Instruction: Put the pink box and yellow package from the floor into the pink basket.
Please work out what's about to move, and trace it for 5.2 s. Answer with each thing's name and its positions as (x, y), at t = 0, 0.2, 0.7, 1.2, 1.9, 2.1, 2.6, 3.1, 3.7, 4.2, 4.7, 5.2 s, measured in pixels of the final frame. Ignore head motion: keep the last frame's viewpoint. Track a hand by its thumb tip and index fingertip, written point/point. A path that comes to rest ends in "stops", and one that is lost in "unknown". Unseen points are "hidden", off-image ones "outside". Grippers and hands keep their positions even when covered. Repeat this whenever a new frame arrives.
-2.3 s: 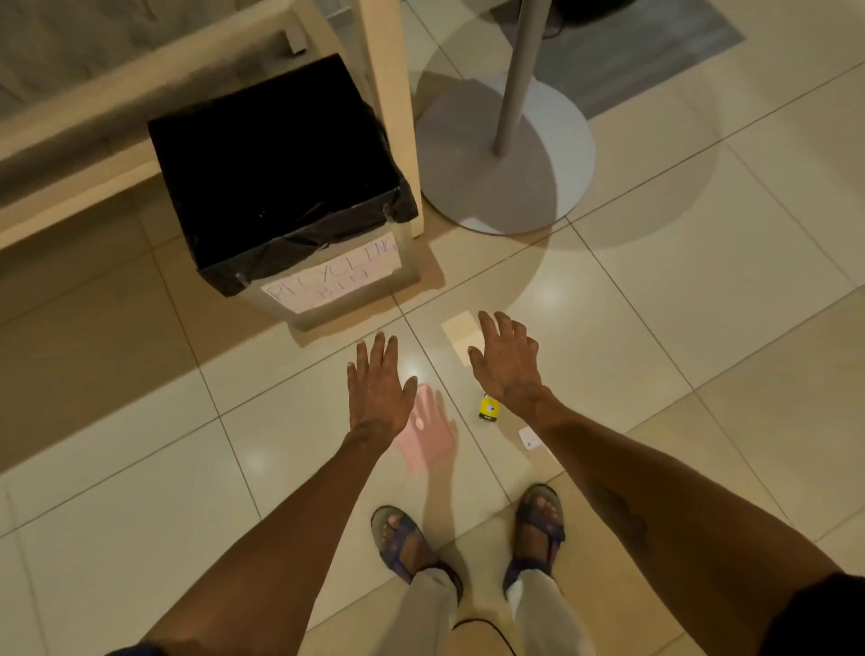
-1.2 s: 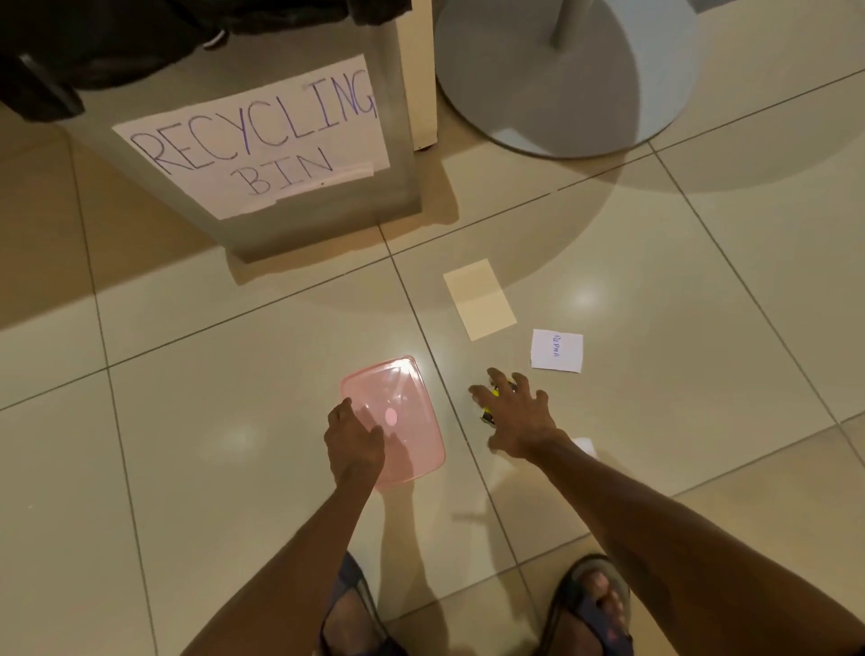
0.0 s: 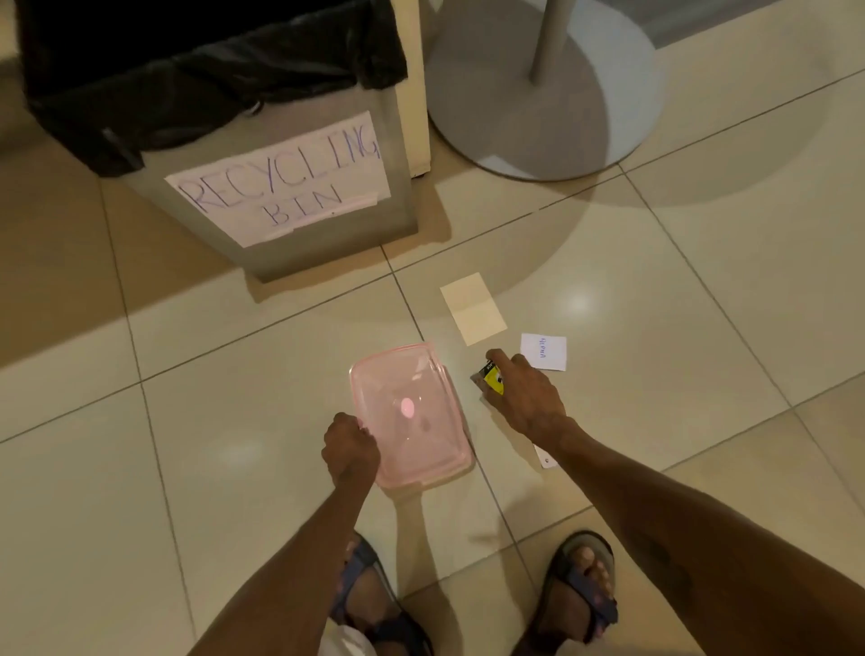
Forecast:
translucent pink plastic box lid: (409, 413) (421, 381) outside hidden hidden hidden hidden hidden hidden outside outside outside
small yellow and black package: (493, 377) (538, 344) outside hidden hidden hidden hidden hidden outside outside outside outside
left hand: (357, 431)/(354, 428) (352, 408)/(349, 404) (387, 30)/(387, 78) unknown
right hand: (482, 386)/(490, 360) (531, 364)/(533, 319) outside unknown

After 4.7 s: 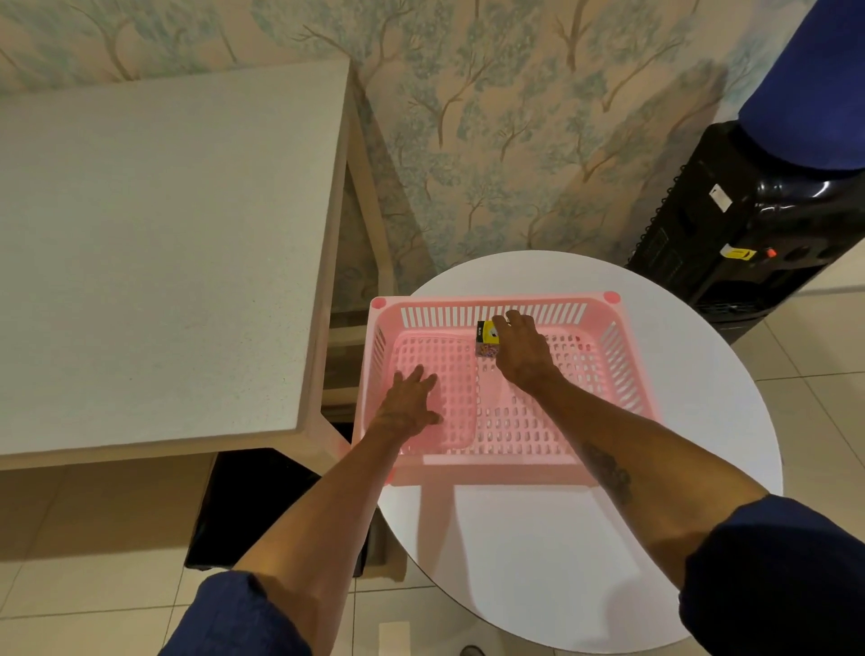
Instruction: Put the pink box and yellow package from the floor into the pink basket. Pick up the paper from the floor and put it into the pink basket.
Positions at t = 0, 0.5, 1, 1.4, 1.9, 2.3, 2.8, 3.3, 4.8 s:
left hand: (442, 416)/(435, 372) (447, 407)/(434, 366) (361, 544)/(360, 474) outside/(302, 634) outside outside outside outside outside/(387, 633)
right hand: (508, 352)/(501, 318) (512, 379)/(515, 345) (463, 535)/(484, 484) outside outside outside outside outside outside

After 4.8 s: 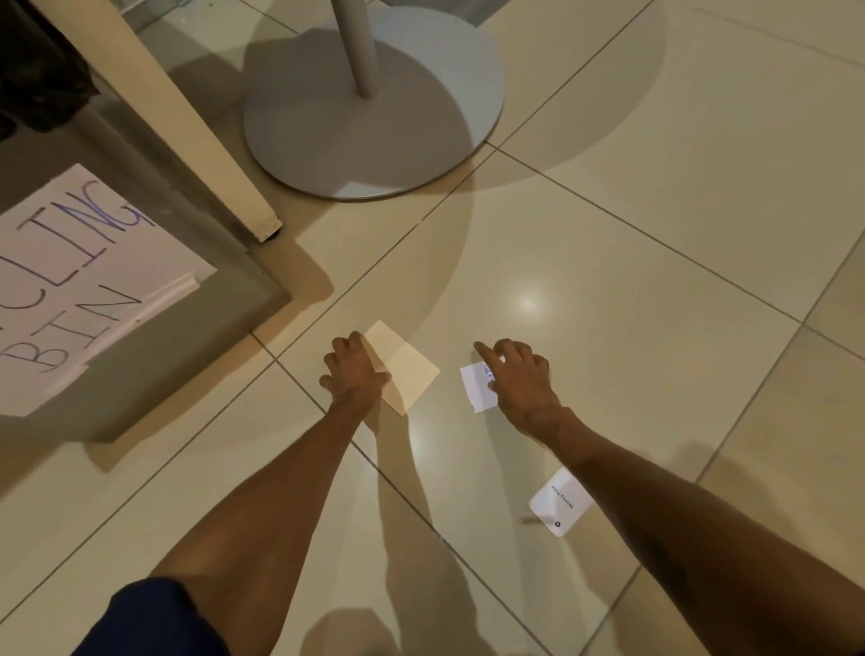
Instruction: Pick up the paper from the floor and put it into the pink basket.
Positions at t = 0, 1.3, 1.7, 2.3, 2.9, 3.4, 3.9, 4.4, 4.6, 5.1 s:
tan paper envelope: (399, 365) (433, 410) (443, 420) (456, 432) (419, 398) hidden hidden hidden hidden hidden
white square paper note: (481, 385) (559, 544) (559, 509) (583, 580) (599, 497) hidden hidden hidden hidden hidden
white rounded paper tag: (561, 502) (561, 502) (561, 502) (567, 525) (579, 443) hidden hidden hidden hidden hidden
left hand: (386, 380)/(357, 343) (399, 419)/(388, 411) (407, 425)/(396, 418) (416, 435)/(407, 429) (365, 396)/(366, 386) unknown
right hand: (496, 381)/(482, 341) (571, 525)/(559, 516) (573, 506)/(573, 490) (595, 555)/(578, 543) (625, 476)/(616, 482) unknown

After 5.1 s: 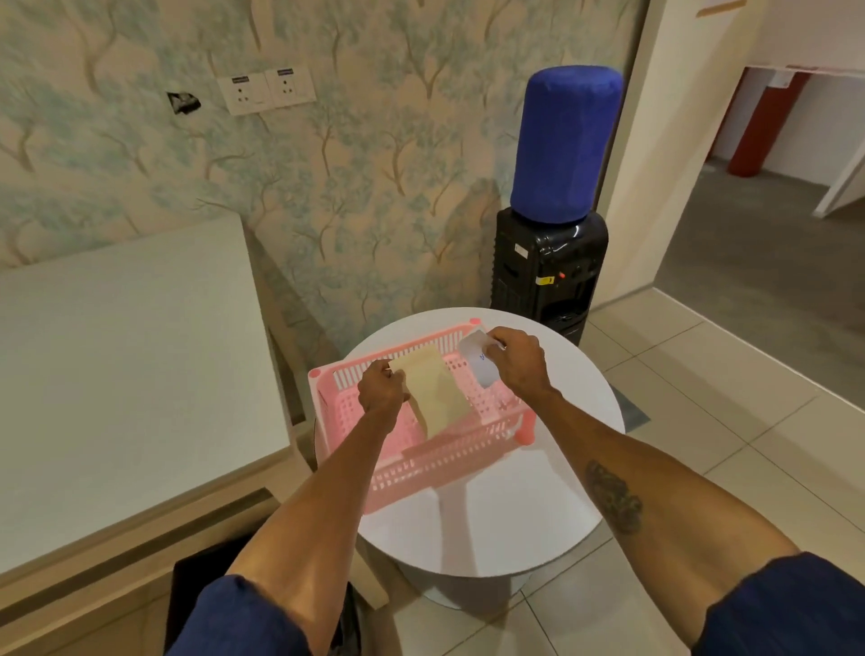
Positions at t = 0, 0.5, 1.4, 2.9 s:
tan paper envelope: (431, 390) (434, 402) (441, 403) (444, 407)
white square paper note: (481, 364) (463, 351) (457, 366) (481, 390)
white rounded paper tag: (473, 342) (455, 333) (452, 350) (452, 365)
left hand: (396, 375)/(389, 366) (414, 384)/(410, 381) (423, 390)/(415, 388) (414, 389)/(407, 384)
right hand: (490, 342)/(487, 352) (468, 334)/(468, 335) (464, 346)/(463, 343) (487, 375)/(494, 367)

